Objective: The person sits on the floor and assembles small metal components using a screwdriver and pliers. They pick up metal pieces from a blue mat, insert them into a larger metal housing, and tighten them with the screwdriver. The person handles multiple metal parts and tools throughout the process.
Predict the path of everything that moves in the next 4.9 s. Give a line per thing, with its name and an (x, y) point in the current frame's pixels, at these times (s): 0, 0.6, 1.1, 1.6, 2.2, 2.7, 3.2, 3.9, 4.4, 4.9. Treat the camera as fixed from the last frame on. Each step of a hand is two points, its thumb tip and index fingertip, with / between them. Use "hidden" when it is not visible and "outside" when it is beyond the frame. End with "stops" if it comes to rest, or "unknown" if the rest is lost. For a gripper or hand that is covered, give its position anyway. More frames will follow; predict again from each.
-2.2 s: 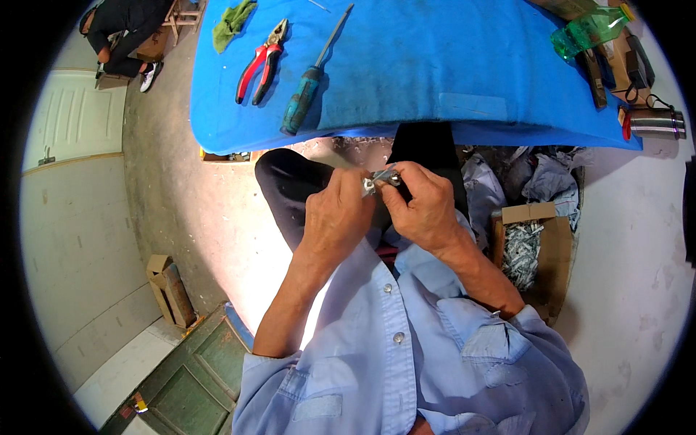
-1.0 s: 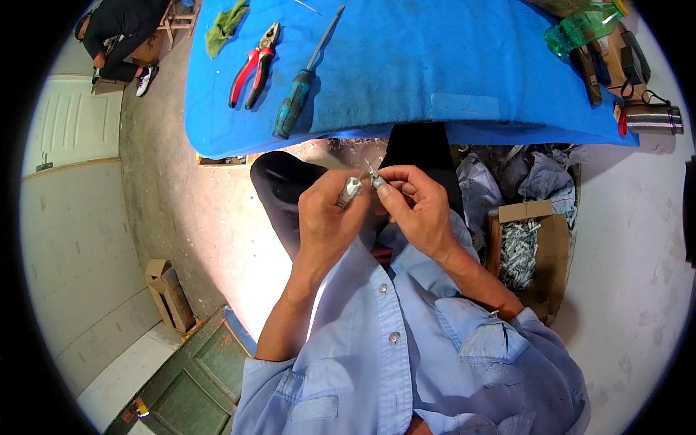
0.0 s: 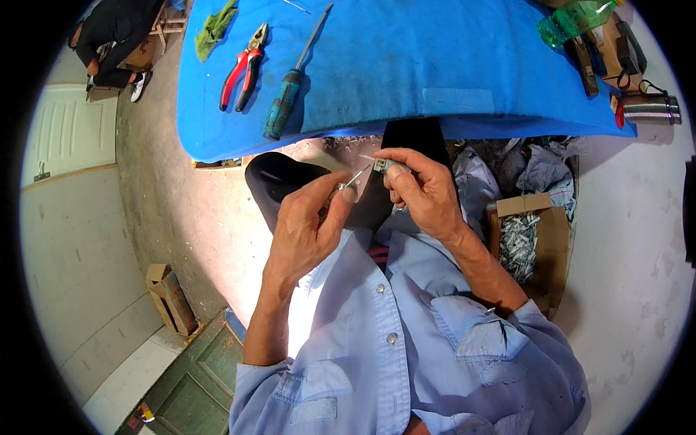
small clear-handled screwdriver: (346, 187) (348, 186) (350, 186) (351, 182) (351, 185) (352, 185) (357, 202) (358, 206) (352, 206) (347, 196)
metal cylinder with white plastic stem: (385, 166) (388, 168) (387, 169) (382, 169) (383, 175) (385, 175) (382, 193) (384, 201) (386, 192) (378, 187)
left hand: (348, 191)/(348, 179) (343, 196)/(345, 180) (340, 198)/(342, 179) (336, 196)/(341, 176) (329, 201)/(340, 179) (331, 202)/(342, 180) (331, 212)/(350, 192) (339, 216)/(351, 201) (357, 212)/(360, 196) (357, 199)/(355, 186)
right hand: (391, 172)/(375, 159) (386, 174)/(373, 162) (385, 174)/(373, 163) (384, 174)/(370, 166) (382, 177)/(371, 171) (381, 181)/(373, 171) (383, 191)/(373, 194) (385, 191)/(372, 202) (389, 180)/(372, 194) (385, 176)/(368, 188)

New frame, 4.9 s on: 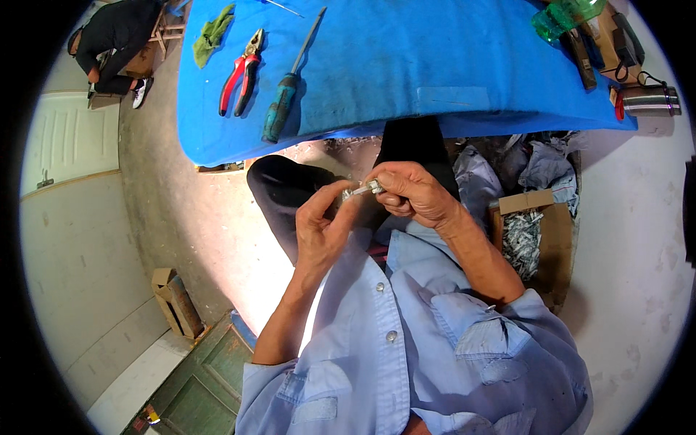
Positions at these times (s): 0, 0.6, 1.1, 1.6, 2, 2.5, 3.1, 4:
small clear-handled screwdriver: (346, 197) (325, 208) (351, 216) (346, 208) (342, 210) (339, 213) (304, 198) (316, 212)
metal cylinder with white plastic stem: (376, 187) (369, 186) (379, 188) (369, 187) (364, 186) (389, 168) (389, 174) (375, 194)
left hand: (356, 199)/(354, 187) (348, 205)/(343, 187) (349, 212)/(354, 196) (349, 204)/(347, 190) (348, 202)/(343, 193) (344, 198)/(337, 193) (326, 181)/(327, 189) (346, 199)/(343, 193)
right hand: (383, 175)/(366, 188) (371, 183)/(364, 186) (367, 194)/(362, 192) (363, 196)/(361, 179) (361, 195)/(364, 175) (374, 179)/(383, 166) (388, 184)/(381, 170) (365, 209)/(366, 185)

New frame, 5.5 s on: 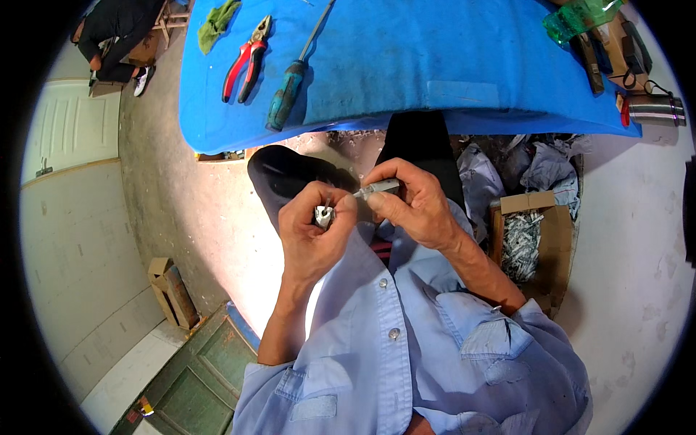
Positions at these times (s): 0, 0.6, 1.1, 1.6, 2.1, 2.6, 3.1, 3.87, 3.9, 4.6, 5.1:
small clear-handled screwdriver: (324, 216) (325, 220) (325, 228) (320, 226) (313, 219) (321, 200) (356, 212) (364, 207) (363, 208) (368, 202) (371, 195)
metal cylinder with white plastic stem: (380, 188) (381, 194) (381, 200) (379, 200) (365, 205) (381, 179) (386, 174) stops
left hand: (351, 197)/(344, 206) (354, 201)/(351, 199) (355, 206)/(349, 203) (354, 209)/(349, 202) (348, 206)/(344, 200) (333, 204)/(328, 178) (362, 217)/(362, 202) (367, 214)/(366, 196) (366, 214)/(366, 195) (372, 215)/(370, 191) (373, 214)/(372, 189)
right hand: (372, 201)/(366, 186) (370, 208)/(371, 189) (372, 212)/(373, 189) (373, 213)/(371, 187) (373, 203)/(360, 196) (385, 180)/(374, 166) (387, 178)/(380, 160) (383, 179)/(376, 166) stops

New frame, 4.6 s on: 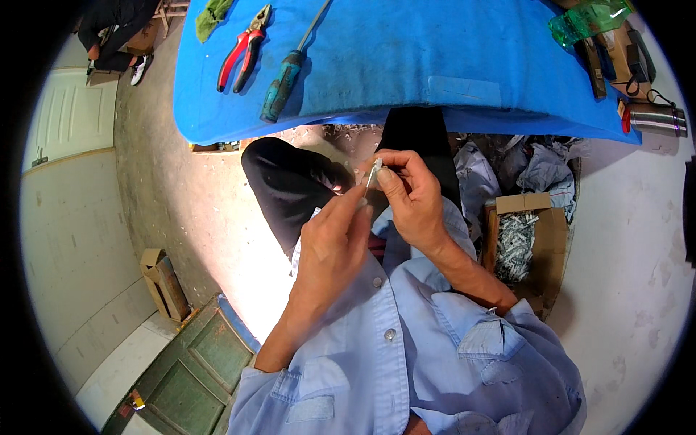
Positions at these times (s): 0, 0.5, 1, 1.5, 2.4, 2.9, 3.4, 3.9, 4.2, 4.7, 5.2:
small clear-handled screwdriver: (363, 198) (366, 191) (367, 196) (369, 184) (372, 187) (371, 188) (370, 189) (370, 180) (354, 187) (354, 194) (358, 196)
metal cylinder with white plastic stem: (378, 171) (380, 170) (382, 171) (381, 171) (386, 176) (385, 180) (388, 184) (391, 182) (389, 174) (383, 172) (382, 173)
left hand: (367, 211)/(366, 187) (368, 211)/(368, 185) (369, 211)/(367, 190) (367, 207)/(368, 186) (361, 209)/(369, 190) (347, 213)/(362, 187) (343, 214)/(363, 184) (354, 197)/(365, 176) (348, 196)/(353, 178) (359, 203)/(359, 183) (366, 199)/(363, 188)
right hand: (380, 171)/(375, 161) (378, 175)/(376, 160) (379, 177)/(378, 162) (381, 176)/(379, 163) (385, 179)/(377, 167) (385, 185)/(375, 174) (384, 185)/(375, 178) (391, 173)/(377, 169) (390, 171)/(376, 155) (384, 169)/(374, 158) (383, 166)/(373, 158)

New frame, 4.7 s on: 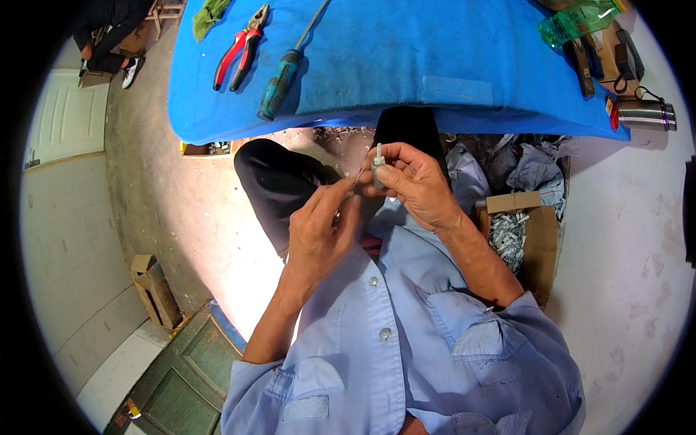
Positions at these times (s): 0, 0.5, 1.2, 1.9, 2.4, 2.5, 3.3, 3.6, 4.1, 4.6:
small clear-handled screwdriver: (350, 192) (355, 193) (357, 191) (357, 203) (360, 204) (360, 204) (361, 201) (363, 201) (359, 202) (366, 175)
left hand: (355, 201)/(355, 181) (362, 197)/(359, 186) (356, 192)/(364, 196) (346, 184)/(369, 191) (348, 182)/(372, 188) (349, 182)/(372, 188) (352, 176)/(374, 187) (355, 177)/(375, 188) (356, 178)/(372, 189) (366, 180)/(369, 175)

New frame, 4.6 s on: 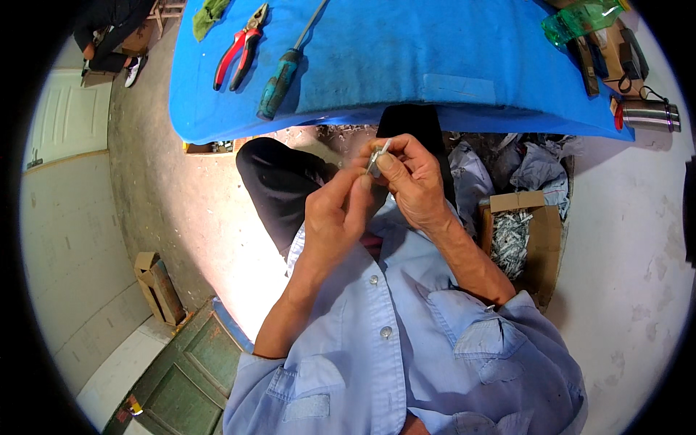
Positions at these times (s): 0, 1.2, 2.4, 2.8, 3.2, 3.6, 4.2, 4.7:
small clear-handled screwdriver: (367, 174) (363, 169) (336, 181) (333, 181) (332, 181) (337, 175) (342, 174) (325, 170)
metal cylinder with white plastic stem: (376, 163) (375, 166) (363, 165) (359, 169) (358, 169) (363, 163) (373, 157) (383, 156)
left hand: (367, 179)/(370, 174) (362, 174)/(362, 169) (354, 175)/(351, 167) (348, 174)/(347, 169) (348, 173)/(344, 171) (350, 169)/(346, 169) (357, 171)/(354, 170) (340, 167)/(341, 163)
right hand: (383, 156)/(372, 149) (384, 153)/(368, 147) (365, 171)/(360, 157) (359, 177)/(357, 158) (358, 178)/(353, 160) (367, 170)/(363, 155) (375, 163)/(378, 158) (386, 161)/(369, 170)

